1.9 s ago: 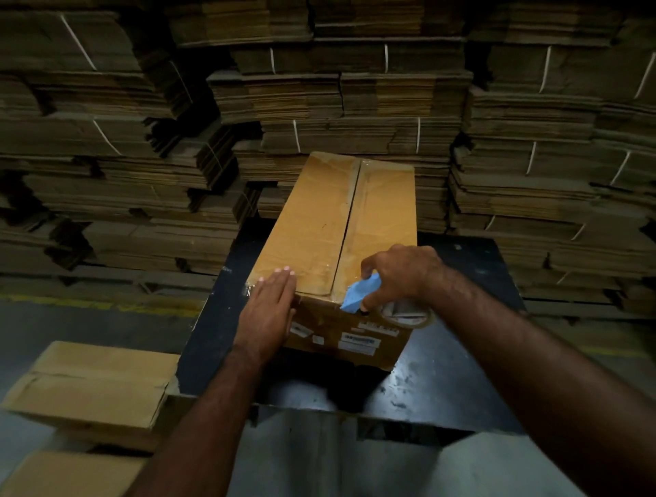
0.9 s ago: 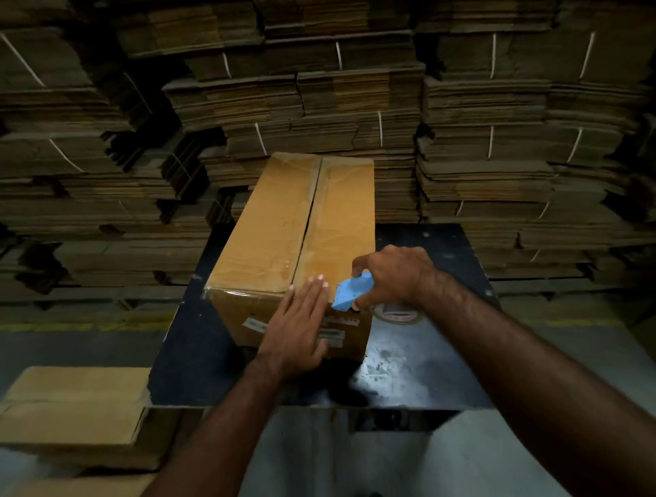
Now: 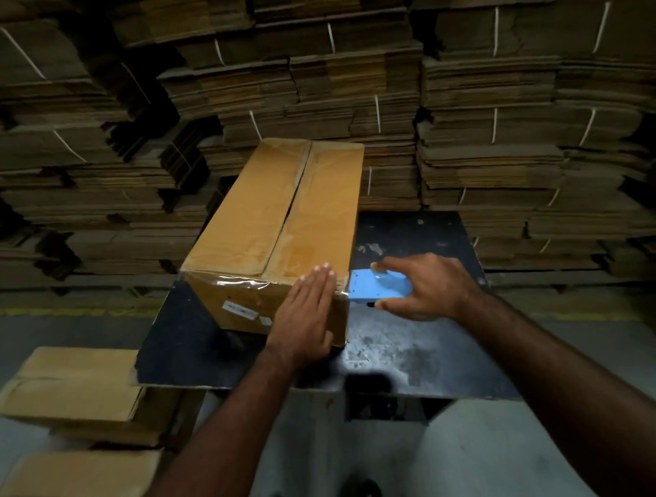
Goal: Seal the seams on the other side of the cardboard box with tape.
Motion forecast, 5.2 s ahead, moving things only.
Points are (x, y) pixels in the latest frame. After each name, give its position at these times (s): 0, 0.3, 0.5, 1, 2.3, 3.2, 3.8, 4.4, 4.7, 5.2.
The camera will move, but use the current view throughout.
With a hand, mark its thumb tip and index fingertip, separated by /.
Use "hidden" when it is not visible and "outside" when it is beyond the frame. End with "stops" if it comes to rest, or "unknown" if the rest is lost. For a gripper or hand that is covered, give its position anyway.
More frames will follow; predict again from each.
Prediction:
blue tape dispenser with clear tape roll: (392, 288) (402, 299) (384, 300) (415, 334) (430, 342) stops
left hand: (328, 334)/(331, 273) (333, 313)/(328, 276) (327, 310)/(329, 275) (324, 310)/(331, 273) (172, 288)/(190, 299) (179, 265)/(183, 271) (167, 287)/(166, 268) (147, 250)/(187, 254) (176, 253)/(192, 243) (193, 265)/(193, 235)
right hand: (377, 302)/(377, 264) (380, 309)/(382, 273) (357, 307)/(367, 278) (403, 343)/(420, 321) (213, 268)/(211, 255) (180, 271)/(196, 244) (178, 274)/(197, 246) (181, 279)/(195, 245) (204, 273)/(228, 255) (206, 267)/(232, 248)

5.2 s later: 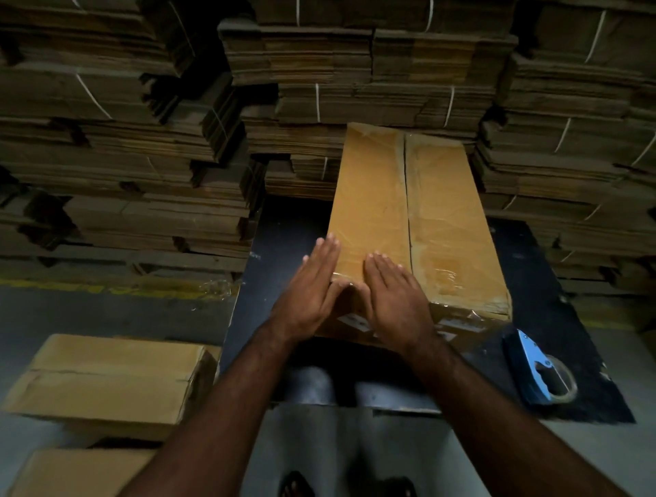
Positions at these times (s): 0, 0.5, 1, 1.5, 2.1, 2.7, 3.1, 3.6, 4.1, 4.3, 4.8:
left hand: (343, 278)/(333, 240) (359, 281)/(352, 248) (370, 288)/(360, 249) (390, 296)/(380, 260) (432, 295)/(412, 254) (475, 302)/(452, 259) (488, 307)/(452, 261) (512, 317)/(480, 269) (527, 325)/(493, 266) (510, 334)/(484, 280) (509, 309)/(481, 277)
right hand: (359, 282)/(371, 257) (385, 282)/(395, 257) (402, 287)/(420, 258) (418, 298)/(439, 266) (445, 302)/(465, 268) (485, 297)/(486, 271) (493, 314)/(490, 276) (506, 343)/(510, 295) (562, 319)/(527, 304) (528, 315)/(516, 295) (556, 280)/(514, 281)

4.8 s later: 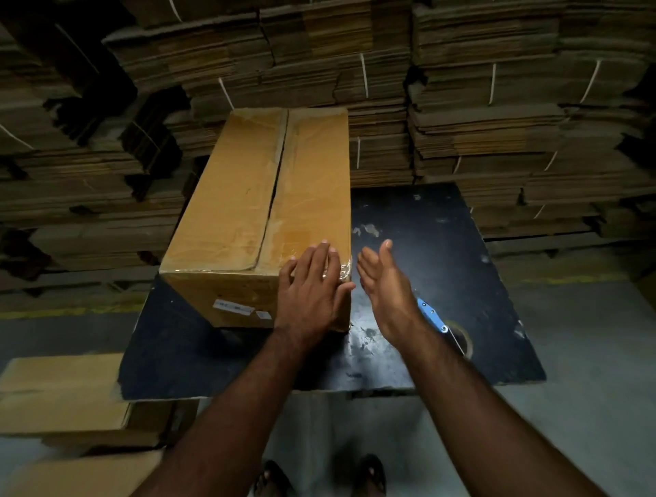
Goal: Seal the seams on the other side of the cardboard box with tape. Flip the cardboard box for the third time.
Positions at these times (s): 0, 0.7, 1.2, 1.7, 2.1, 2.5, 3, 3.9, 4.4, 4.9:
large brown cardboard box: (266, 217) (266, 217) (266, 217) (266, 217) (266, 217) (267, 222) (270, 247) (237, 219) (226, 223) (215, 233)
left hand: (347, 280)/(328, 252) (338, 288)/(333, 254) (336, 283)/(332, 253) (331, 290)/(331, 252) (318, 302)/(324, 246) (223, 246)/(212, 221) (189, 233)/(167, 226) (229, 162)/(217, 158) (239, 247)/(233, 219) (138, 207)/(125, 226)
right hand: (382, 244)/(362, 250) (365, 232)/(347, 243) (340, 244)/(348, 240) (341, 249)/(355, 240) (343, 256)/(356, 247) (326, 235)/(347, 230) (322, 251)/(351, 246) (247, 230)/(267, 233) (188, 167)/(191, 149) (205, 159)/(217, 139)

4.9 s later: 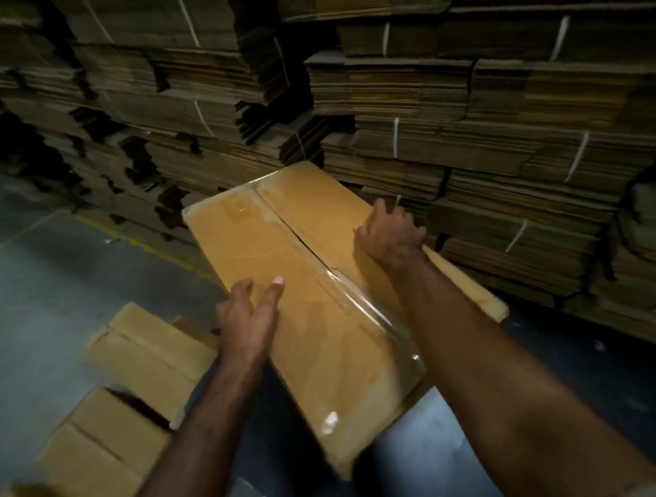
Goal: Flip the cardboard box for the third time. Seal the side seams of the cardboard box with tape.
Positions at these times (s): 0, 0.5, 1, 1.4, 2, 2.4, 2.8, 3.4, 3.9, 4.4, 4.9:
large brown cardboard box: (333, 302) (411, 363) (412, 384) (431, 357) (426, 363) stops
left hand: (277, 276)/(255, 279) (361, 300)/(359, 279) (327, 494)/(340, 415) (366, 463)/(376, 381) outside/(438, 460) outside/(441, 463) outside/(440, 461) outside outside outside outside
right hand: (358, 226)/(379, 204) (490, 372)/(532, 369) outside/(474, 487) (467, 475)/(497, 432) outside outside outside outside outside outside outside

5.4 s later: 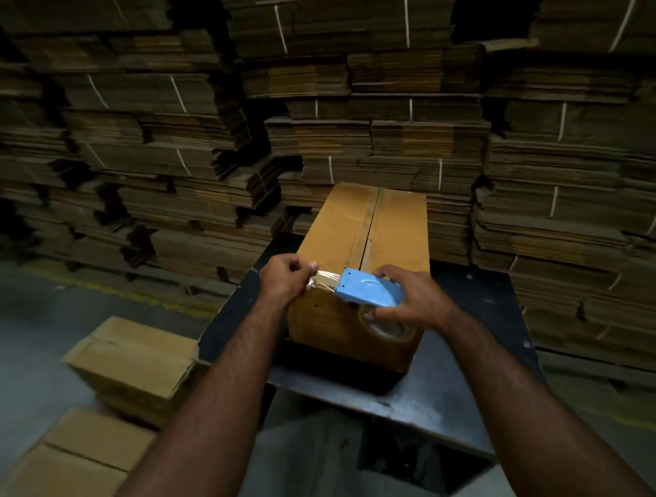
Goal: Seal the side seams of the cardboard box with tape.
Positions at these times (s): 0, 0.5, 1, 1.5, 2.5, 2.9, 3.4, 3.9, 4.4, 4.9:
large brown cardboard box: (362, 275) (362, 275) (362, 275) (362, 275) (362, 275) (362, 275) (362, 275) (352, 262) (351, 259) (350, 257)
blue tape dispenser with clear tape roll: (379, 299) (373, 287) (337, 267) (319, 264) (317, 267) (320, 266) (323, 261) (328, 264) (347, 268) (351, 265)
left hand: (316, 264)/(312, 273) (286, 264)/(283, 277) (278, 258)/(274, 268) (274, 265)/(272, 275) (293, 289)/(282, 269) (291, 304)/(294, 268) (286, 294)/(293, 266) (300, 285)/(301, 255) (291, 289)/(303, 260) (305, 301)/(321, 271)
right hand: (368, 313)/(373, 276) (362, 296)/(362, 262) (326, 281)/(336, 256) (312, 279)/(321, 256) (310, 281)/(322, 261) (311, 280)/(324, 259) (316, 276)/(317, 254) (321, 279)/(321, 258) (340, 283)/(343, 262) (341, 282)/(346, 261)

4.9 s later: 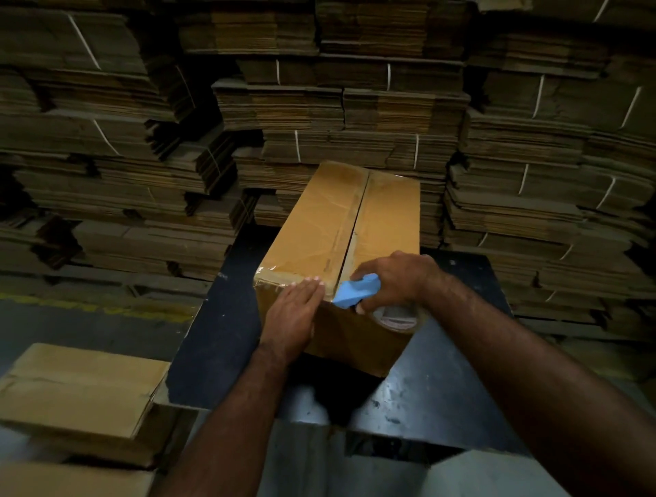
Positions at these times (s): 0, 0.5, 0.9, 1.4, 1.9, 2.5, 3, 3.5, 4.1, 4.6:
blue tape dispenser with clear tape roll: (377, 300) (407, 314) (443, 316) (429, 323) (463, 340) (503, 357) (487, 350) (490, 366) (480, 378) (471, 384)
left hand: (303, 327)/(319, 289) (336, 330)/(339, 298) (332, 325)/(344, 300) (349, 330)/(356, 302) (360, 333)/(362, 298) (385, 335)/(398, 303) (386, 346)/(408, 310) (385, 334)/(402, 306) (406, 334)/(414, 304) (356, 303)/(359, 301)
right hand: (358, 314)/(355, 281) (381, 325)/(376, 290) (411, 324)/(403, 290) (397, 326)/(392, 291) (423, 338)/(414, 300) (453, 354)/(445, 309) (440, 350)/(432, 313) (455, 370)/(457, 340) (450, 384)/(467, 365) (438, 295)/(440, 286)

